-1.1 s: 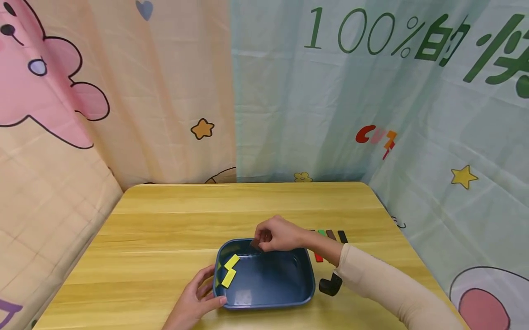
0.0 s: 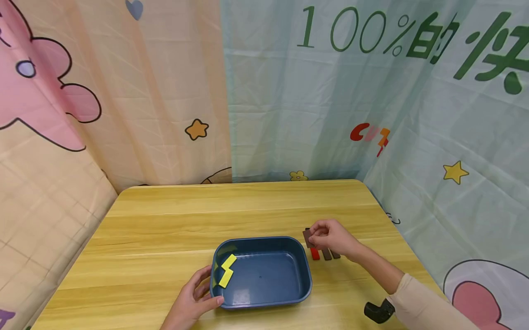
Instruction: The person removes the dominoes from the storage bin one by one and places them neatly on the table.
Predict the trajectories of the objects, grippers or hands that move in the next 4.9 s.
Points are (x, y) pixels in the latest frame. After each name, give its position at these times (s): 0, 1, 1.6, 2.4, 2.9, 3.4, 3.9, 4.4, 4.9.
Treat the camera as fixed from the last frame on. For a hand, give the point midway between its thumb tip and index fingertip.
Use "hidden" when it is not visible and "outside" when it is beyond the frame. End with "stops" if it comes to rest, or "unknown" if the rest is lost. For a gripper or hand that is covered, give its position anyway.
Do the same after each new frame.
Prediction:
brown domino: (308, 238) (321, 272) stops
right hand: (308, 239) (322, 275) (322, 271) (300, 241) (268, 246) (246, 252) (227, 262) (222, 282) (224, 284)

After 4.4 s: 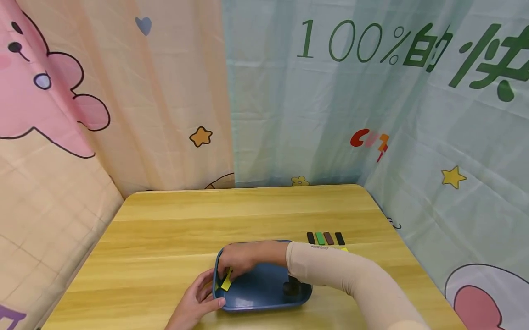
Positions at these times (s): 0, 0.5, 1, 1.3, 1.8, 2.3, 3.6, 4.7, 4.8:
yellow domino: (230, 264) (229, 264) (228, 263) (238, 259) (252, 257) (271, 253) (326, 263) (334, 274) (334, 274)
yellow domino: (226, 283) (228, 283) (229, 268) stops
right hand: (224, 283) (226, 286) (229, 269) (237, 265) (249, 260) (269, 256) (324, 263) (334, 277) (334, 276)

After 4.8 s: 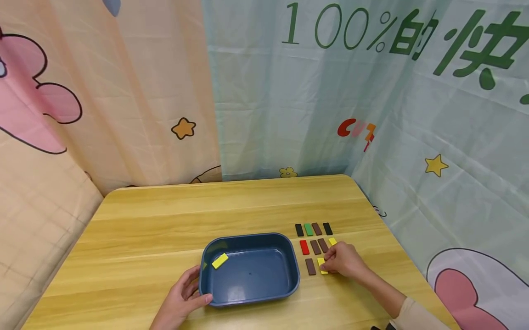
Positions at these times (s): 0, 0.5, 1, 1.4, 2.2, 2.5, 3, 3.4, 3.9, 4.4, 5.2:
yellow domino: (220, 261) (220, 261) (220, 261) (220, 261) (220, 261) (220, 261) (220, 261) (218, 264) (219, 265) (223, 264) (253, 244)
right hand: (323, 267) (320, 255) (310, 245) (290, 239) (242, 247) (228, 255) (216, 267) (214, 271) (214, 269) (218, 268) (248, 244)

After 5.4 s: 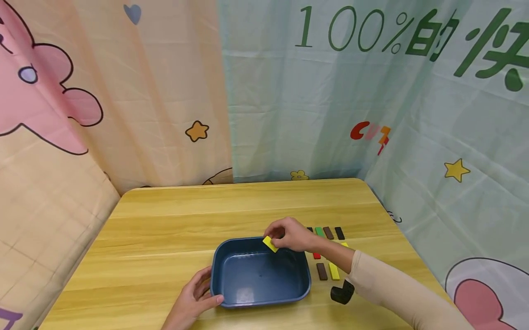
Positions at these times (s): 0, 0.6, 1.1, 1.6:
yellow domino: (270, 244) (302, 245) (336, 258) hidden
right hand: (266, 242) (301, 242) (333, 254) unknown

